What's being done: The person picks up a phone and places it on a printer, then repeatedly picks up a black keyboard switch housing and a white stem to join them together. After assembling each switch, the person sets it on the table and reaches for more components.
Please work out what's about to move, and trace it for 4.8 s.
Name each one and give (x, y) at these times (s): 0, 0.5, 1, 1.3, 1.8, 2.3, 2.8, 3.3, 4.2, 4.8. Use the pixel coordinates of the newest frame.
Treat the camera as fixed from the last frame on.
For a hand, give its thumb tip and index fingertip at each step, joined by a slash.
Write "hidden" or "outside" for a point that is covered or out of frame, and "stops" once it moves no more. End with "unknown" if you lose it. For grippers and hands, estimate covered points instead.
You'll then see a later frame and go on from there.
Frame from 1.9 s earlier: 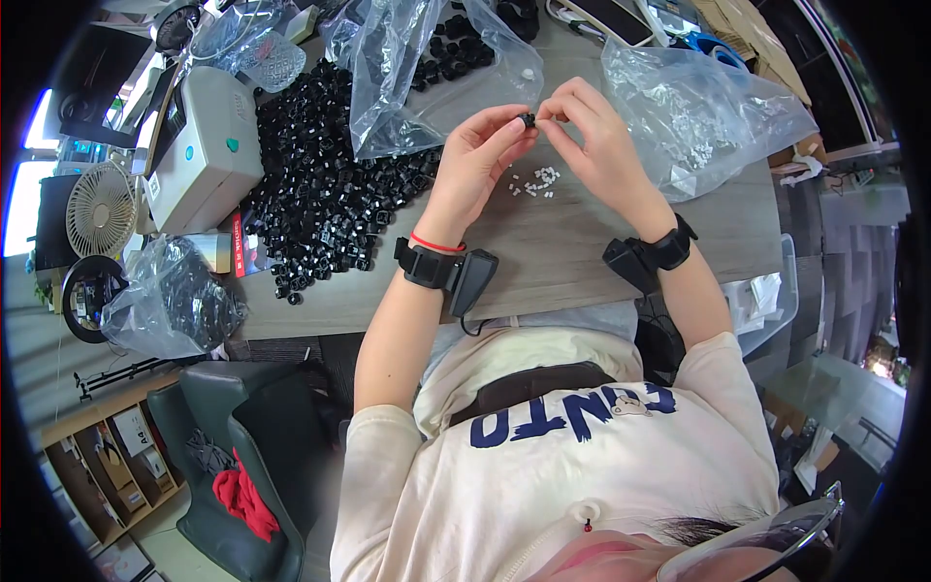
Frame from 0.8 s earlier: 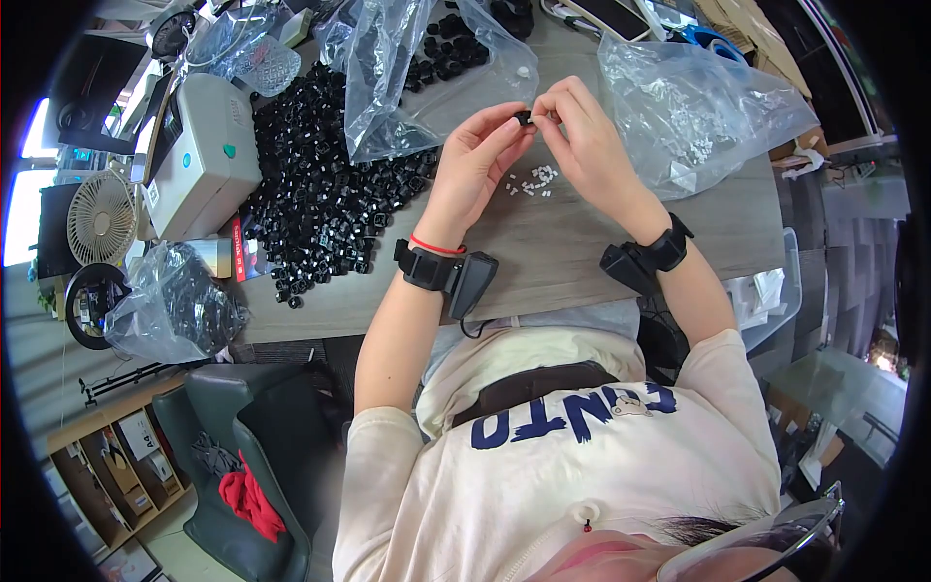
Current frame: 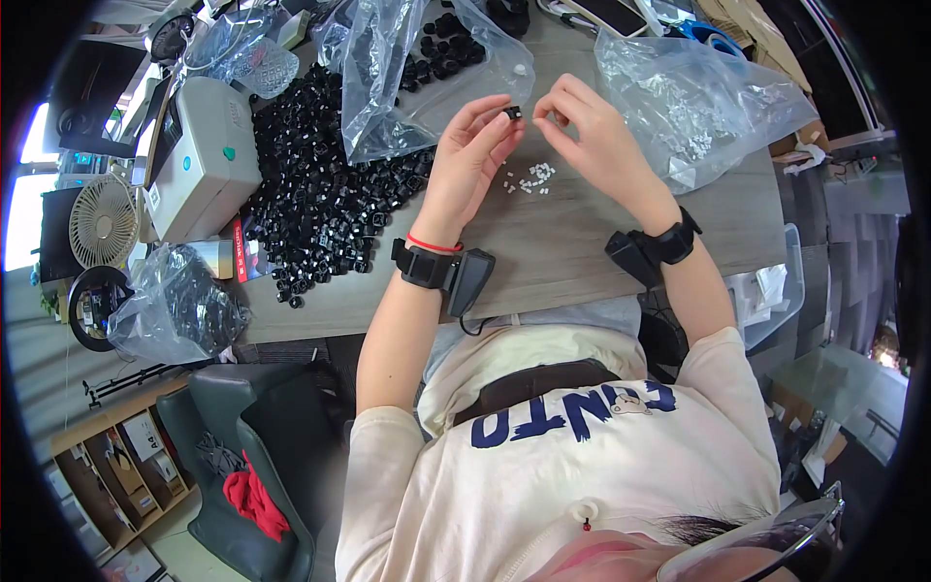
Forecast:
black switch housing: (512, 112) (507, 112) (509, 113) (508, 114) (341, 128) (333, 130) hidden hidden hidden hidden
black switch housing: hidden hidden hidden hidden hidden hidden hidden (432, 78) (535, 98) (531, 101)
small white stem: hidden hidden hidden (543, 150) (539, 144) (541, 144) (544, 134) (546, 121) (550, 95) (546, 102)
left hand: (502, 118)/(510, 101) (503, 119)/(507, 102) (502, 119)/(507, 102) (503, 121)/(507, 102) (354, 130)/(343, 118) (326, 141)/(316, 117) (420, 104)/(421, 85) (432, 89)/(431, 66) (531, 106)/(534, 81) (532, 113)/(532, 88)
right hand: (546, 122)/(550, 116) (549, 158)/(551, 154) (546, 166)/(548, 161) (548, 149)/(551, 141) (548, 138)/(551, 133) (549, 139)/(551, 134) (551, 132)/(554, 125) unknown

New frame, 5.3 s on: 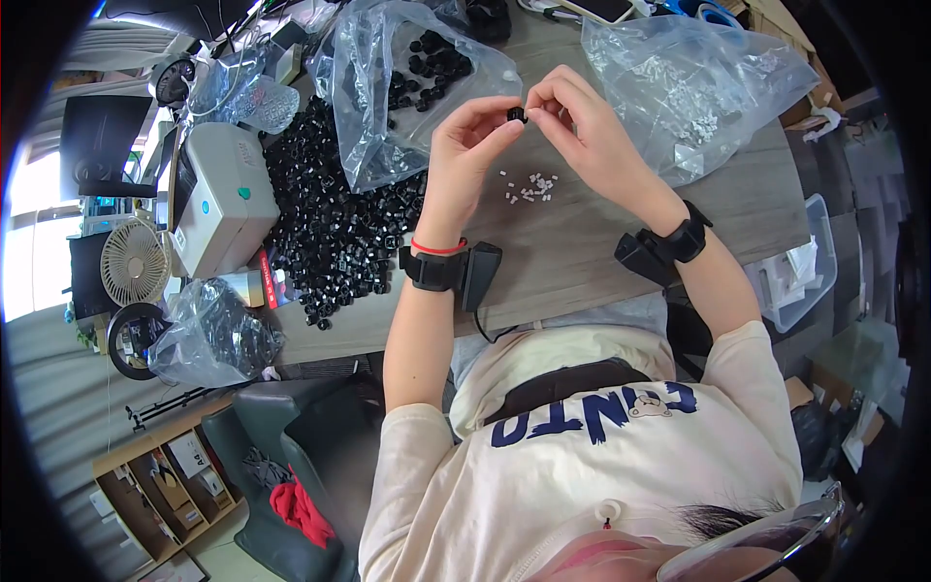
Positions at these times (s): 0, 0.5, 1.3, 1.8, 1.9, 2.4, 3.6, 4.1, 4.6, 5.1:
black switch housing: (516, 115) (516, 115) (514, 108) (492, 101) (491, 103) (494, 102) (516, 117) (514, 119) (517, 119) (302, 161)
small white stem: hidden hidden hidden (552, 178) (552, 177) (544, 158) (524, 115) hidden hidden hidden
left hand: (519, 127)/(514, 101) (518, 127)/(513, 101) (516, 121)/(511, 99) (492, 108)/(489, 91) (493, 106)/(489, 90) (494, 109)/(488, 89) (520, 130)/(513, 107) (519, 129)/(513, 110) (520, 131)/(515, 110) (310, 166)/(296, 149)
right hand: (536, 114)/(536, 110) (538, 114)/(537, 110) (539, 129)/(545, 123) (561, 170)/(562, 166) (559, 170)/(562, 168) (553, 151)/(556, 146) (536, 119)/(538, 114) (534, 121)/(536, 112) unknown

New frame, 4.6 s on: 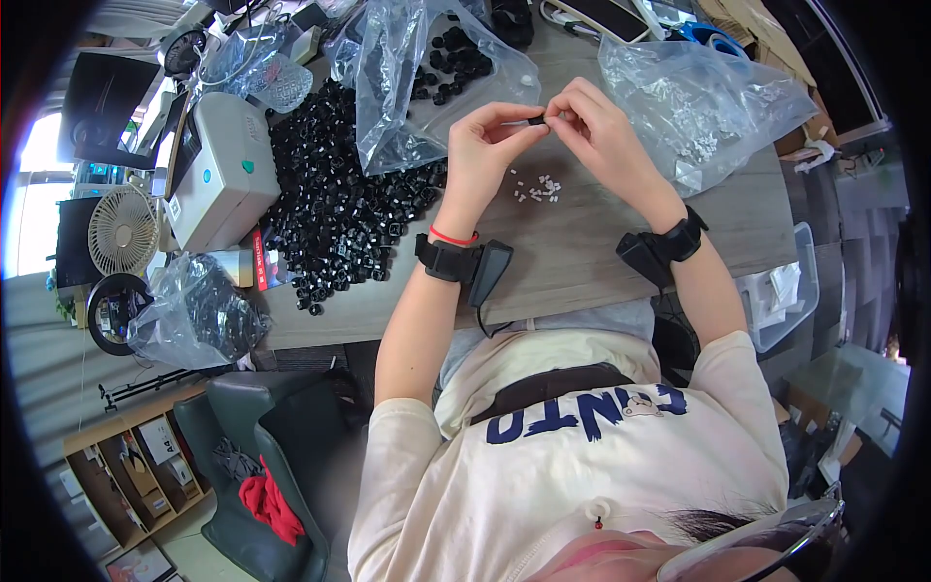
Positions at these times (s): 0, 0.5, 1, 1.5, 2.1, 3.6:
black switch housing: (537, 119) (324, 133) hidden hidden hidden hidden
black switch housing: hidden hidden hidden (441, 97) (521, 115) (530, 127)
small white stem: hidden hidden (542, 178) (545, 156) (538, 123) (543, 152)
left hand: (539, 131)/(536, 111) (333, 138)/(318, 121) (441, 111)/(450, 95) (443, 102)/(441, 83) (526, 125)/(519, 105) (533, 140)/(529, 118)

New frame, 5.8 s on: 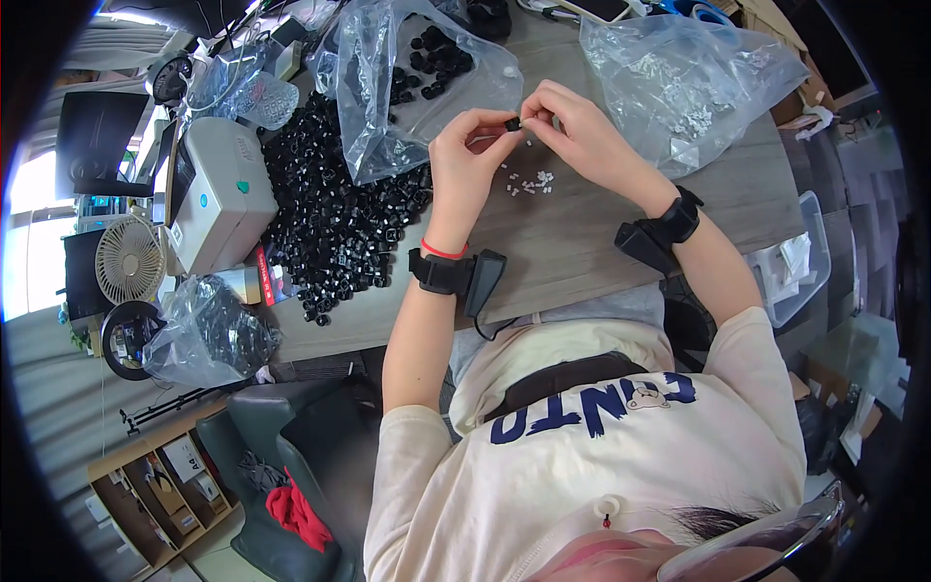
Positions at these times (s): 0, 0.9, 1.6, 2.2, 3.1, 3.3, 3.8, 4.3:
small white stem: (529, 144) (529, 144) (531, 143) (532, 142) hidden hidden hidden (508, 116)

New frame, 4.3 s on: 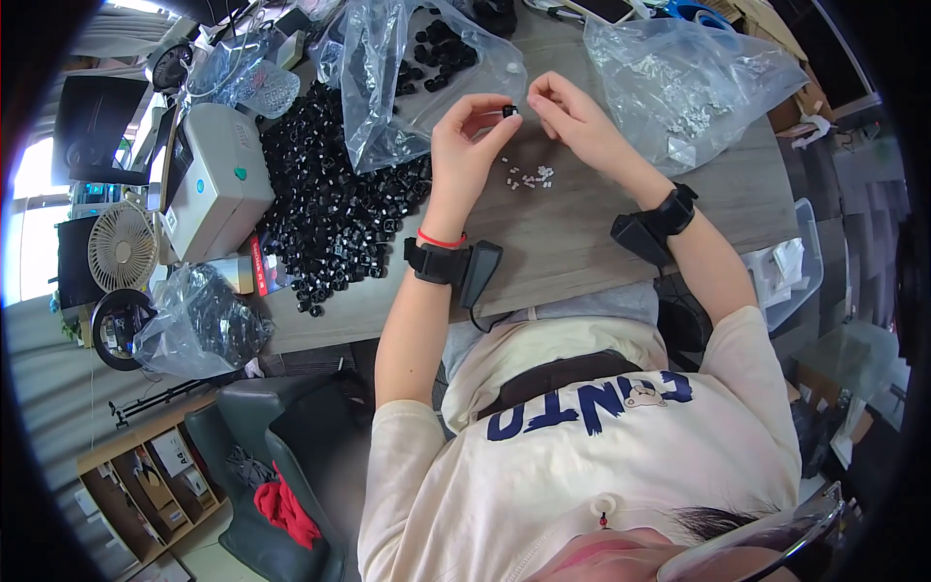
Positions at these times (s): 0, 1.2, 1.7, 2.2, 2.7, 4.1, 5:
small white stem: hidden (537, 136) (528, 117) (524, 118) (527, 109) hidden hidden
left hand: (515, 119)/(507, 101) (503, 111)/(502, 98) (524, 128)/(522, 119) (520, 126)/(519, 118) (516, 119)/(507, 89) stops
right hand: (526, 109)/(530, 107) (541, 131)/(543, 128) (533, 117)/(535, 113) (534, 116)/(536, 112) (536, 106)/(538, 104) (537, 114)/(543, 110) (540, 113)/(541, 107)

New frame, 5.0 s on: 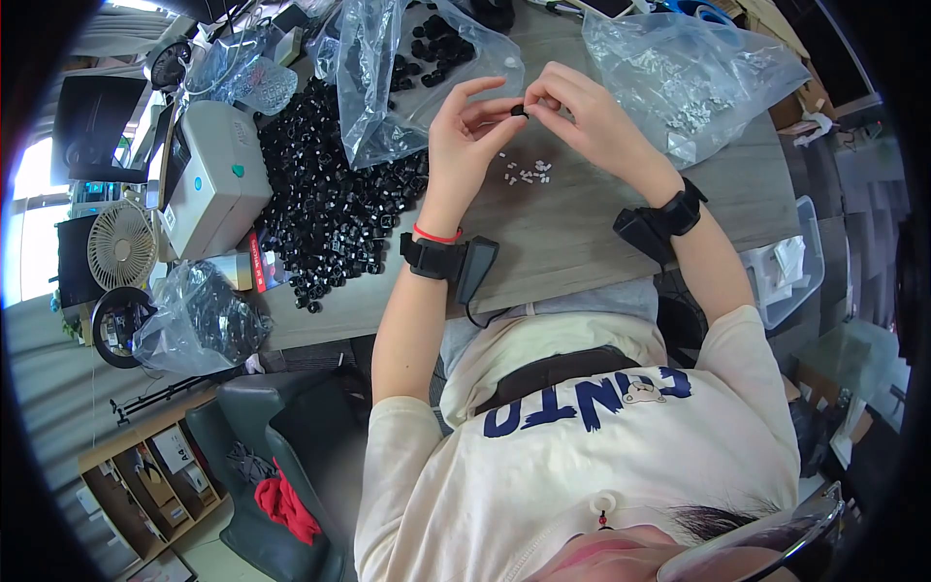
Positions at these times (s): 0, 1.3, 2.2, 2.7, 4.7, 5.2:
black switch housing: (518, 111) (304, 132) hidden hidden hidden hidden
black switch housing: hidden hidden hidden (433, 91) (517, 111) hidden
small white stem: hidden (578, 115) (581, 110) (577, 110) (529, 107) (531, 109)
left hand: (521, 120)/(501, 80) (320, 137)/(309, 122) (436, 75)/(442, 62) (431, 100)/(429, 88) (516, 123)/(504, 100) unknown
right hand: (536, 108)/(538, 102) (582, 87)/(585, 83) (587, 105)/(592, 105) (583, 102)/(585, 103) (545, 110)/(541, 103) (543, 110)/(542, 103)

